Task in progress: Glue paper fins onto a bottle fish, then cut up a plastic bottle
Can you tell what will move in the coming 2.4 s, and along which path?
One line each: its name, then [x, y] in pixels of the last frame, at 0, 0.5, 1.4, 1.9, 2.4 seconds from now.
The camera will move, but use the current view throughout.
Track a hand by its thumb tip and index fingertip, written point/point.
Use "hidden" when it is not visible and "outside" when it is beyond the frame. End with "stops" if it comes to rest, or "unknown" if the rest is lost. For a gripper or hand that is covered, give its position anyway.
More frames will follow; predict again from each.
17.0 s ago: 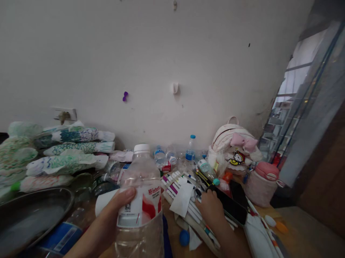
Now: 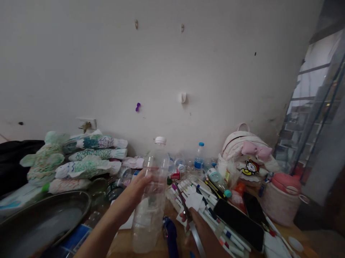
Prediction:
clear plastic bottle with white cap: [151, 197] [149, 187] [159, 173] [160, 174] [161, 175]
left hand: [152, 174]/[157, 170] [156, 177]/[156, 169] [156, 188]/[153, 165] stops

